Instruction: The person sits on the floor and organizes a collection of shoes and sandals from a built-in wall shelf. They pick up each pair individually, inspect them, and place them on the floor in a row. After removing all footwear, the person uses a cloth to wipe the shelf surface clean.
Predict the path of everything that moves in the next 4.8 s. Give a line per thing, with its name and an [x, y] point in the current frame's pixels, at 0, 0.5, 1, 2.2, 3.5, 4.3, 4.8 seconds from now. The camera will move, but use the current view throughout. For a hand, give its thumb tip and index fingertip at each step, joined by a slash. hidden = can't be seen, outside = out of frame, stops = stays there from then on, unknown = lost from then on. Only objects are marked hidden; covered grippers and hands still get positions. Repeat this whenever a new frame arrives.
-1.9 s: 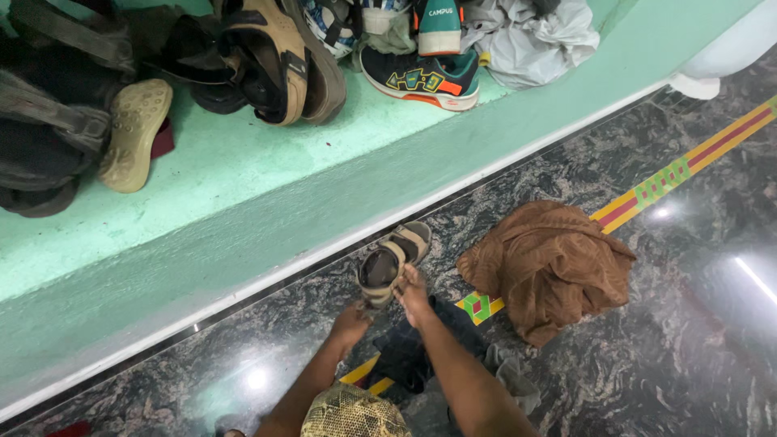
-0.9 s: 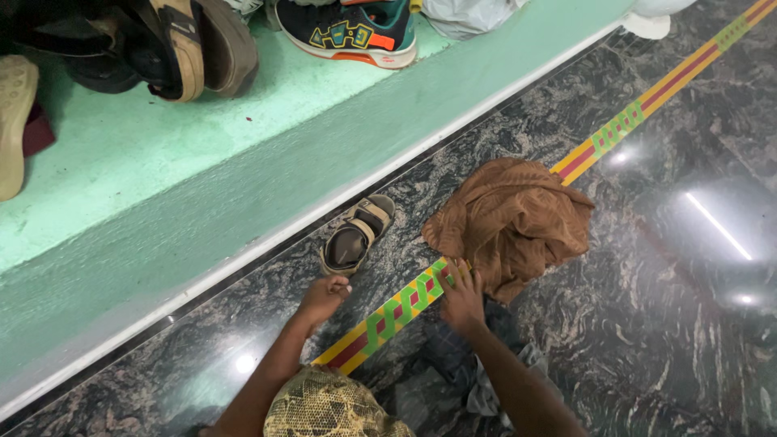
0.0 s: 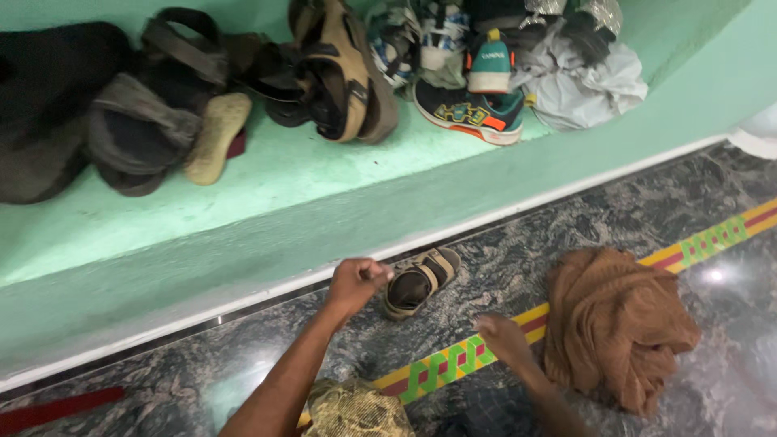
tan strap sandal: [340, 70] [340, 70] [352, 60] [394, 202] [496, 269] [456, 295] [453, 295]
left hand: [386, 276]/[385, 278] [337, 183]/[345, 181] [339, 194]/[319, 174] [317, 211]/[322, 206] [447, 323]/[455, 274] [408, 311]/[403, 307] [400, 302]/[402, 299]
right hand: [476, 325]/[477, 318] [386, 129]/[423, 104] [386, 122]/[403, 110] [413, 278]/[420, 258] [467, 310]/[462, 299] [450, 319]/[459, 318] [467, 313]/[473, 314]

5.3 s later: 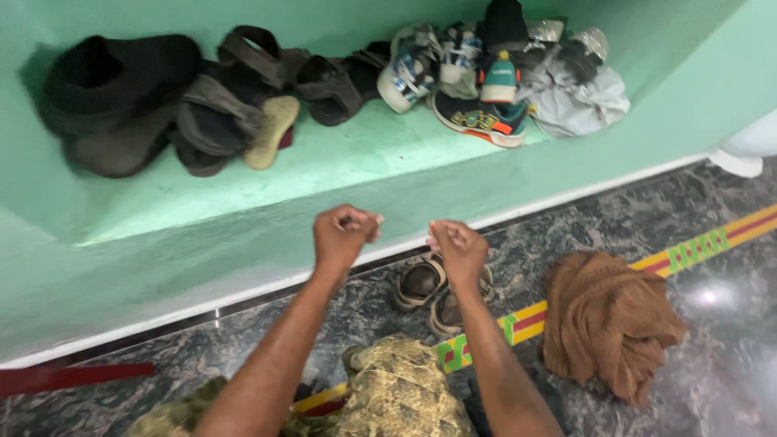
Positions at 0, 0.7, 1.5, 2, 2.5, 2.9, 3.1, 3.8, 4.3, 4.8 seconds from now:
grey strap sandal: [228, 97] [233, 90] [236, 136] [290, 201] [331, 163] [388, 189] [443, 224] [530, 287] [520, 316] [532, 314]
left hand: [376, 221]/[370, 226] [231, 179]/[230, 182] [177, 171]/[179, 162] [243, 212]/[248, 198] [299, 227]/[297, 205] [370, 257]/[366, 232] [403, 284]/[403, 254] [463, 266]/[457, 248] [463, 344]/[455, 321] [465, 325]/[458, 305]
right hand: [437, 227]/[437, 224] [245, 125]/[259, 97] [317, 171]/[299, 151] [368, 161]/[339, 163] [407, 181]/[410, 153] [392, 269]/[410, 229] [415, 277]/[432, 256] [497, 327]/[511, 323] [509, 343]/[517, 339] [519, 359]/[533, 340]

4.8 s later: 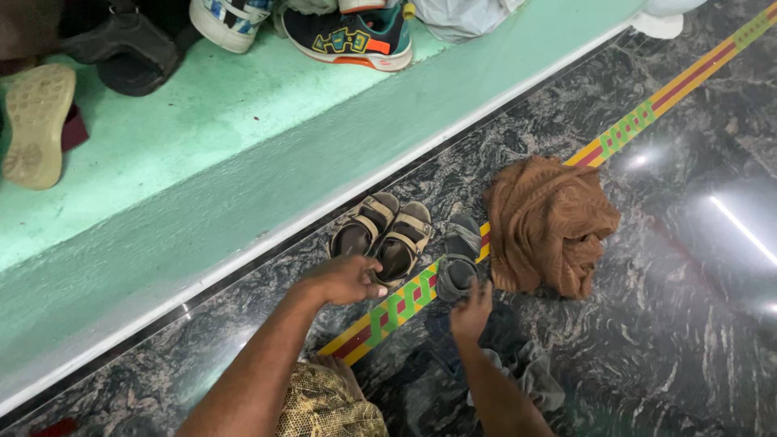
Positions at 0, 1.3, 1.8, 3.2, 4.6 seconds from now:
grey strap sandal: [458, 257] [477, 262] stops
grey strap sandal: [131, 46] [131, 46] [131, 46] [181, 43] [95, 216]
left hand: [384, 294]/[377, 270] [360, 282]/[354, 275] [203, 232]/[190, 212] [138, 256]/[134, 237] [79, 254]/[118, 229]
right hand: [461, 297]/[471, 276] [446, 368]/[453, 353] [293, 251]/[290, 237] [223, 78]/[206, 29] [153, 184]/[156, 152]

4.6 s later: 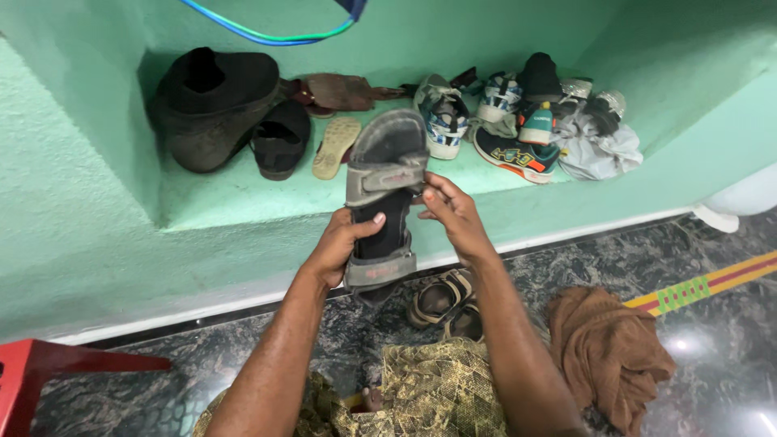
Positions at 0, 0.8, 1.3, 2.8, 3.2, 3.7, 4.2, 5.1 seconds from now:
grey strap sandal: [384, 200] [440, 221] [487, 228] [516, 340] [505, 343] [502, 340] [512, 324] [515, 327]
left hand: [383, 217]/[392, 212] [427, 236]/[420, 214] [462, 283]/[446, 223] [489, 328]/[471, 323] [486, 324]/[471, 321] [492, 330]/[475, 329] [484, 333]/[468, 324] [482, 317]/[475, 312]
right hand: [426, 193]/[419, 176] [427, 214]/[446, 193] [506, 216]/[494, 196] [511, 372]/[519, 363] [502, 377]/[507, 376] [497, 375]/[497, 372] [503, 357]/[504, 352] [531, 375]/[539, 364]

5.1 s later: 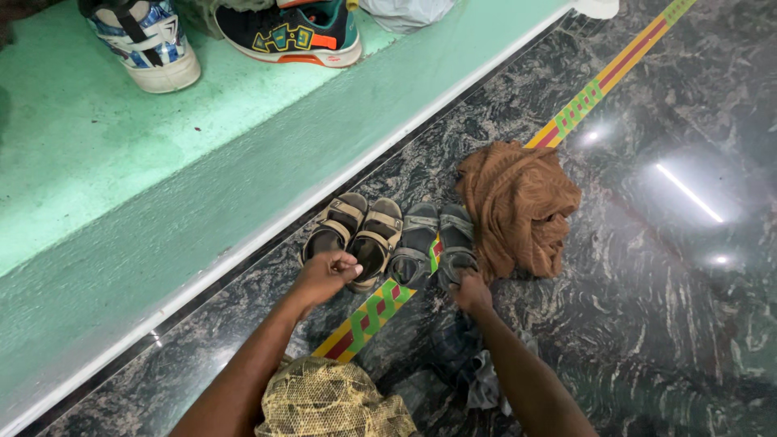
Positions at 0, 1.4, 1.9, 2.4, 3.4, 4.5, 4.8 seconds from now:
grey strap sandal: [456, 245] [447, 259] stops
white and blue sneaker: [141, 44] [141, 44] outside [68, 137] [275, 294] [252, 317] [221, 360]
left hand: [361, 271]/[356, 265] [178, 212]/[171, 229] [173, 217]/[167, 230] [157, 208]/[128, 182] [291, 308]/[279, 284] [271, 309]/[260, 292] [277, 256]/[273, 240]
right hand: [452, 284]/[458, 268] [149, 80]/[144, 1] [136, 74]/[155, 51] [175, 227]/[187, 199] [295, 267]/[319, 264] [291, 270]/[295, 269] [280, 238]/[271, 249]

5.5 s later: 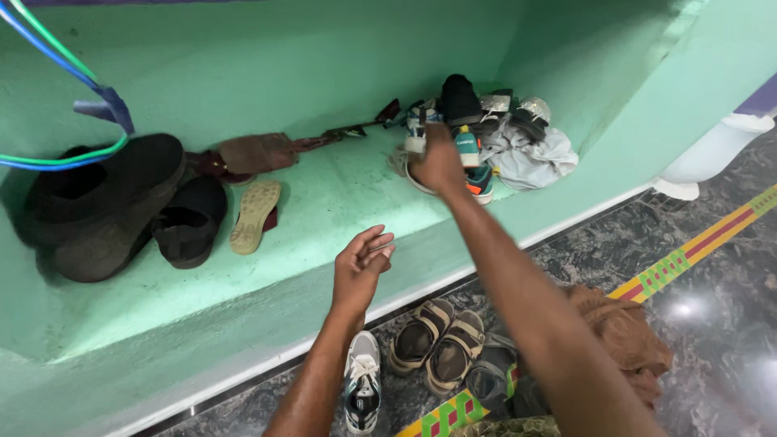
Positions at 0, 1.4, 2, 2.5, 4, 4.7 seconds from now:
white and blue sneaker: [420, 125] [376, 183] [412, 273] [401, 353] [365, 387] [365, 387]
left hand: [386, 251]/[381, 228] [363, 244]/[355, 236] [413, 324]/[390, 284] [393, 428]/[391, 384] [354, 409]/[347, 399] [386, 280]/[379, 262]
right hand: [413, 156]/[425, 123] [403, 255]/[405, 231] [427, 323]/[444, 287] [431, 367]/[430, 346] [375, 326]/[376, 313] [419, 169]/[428, 154]

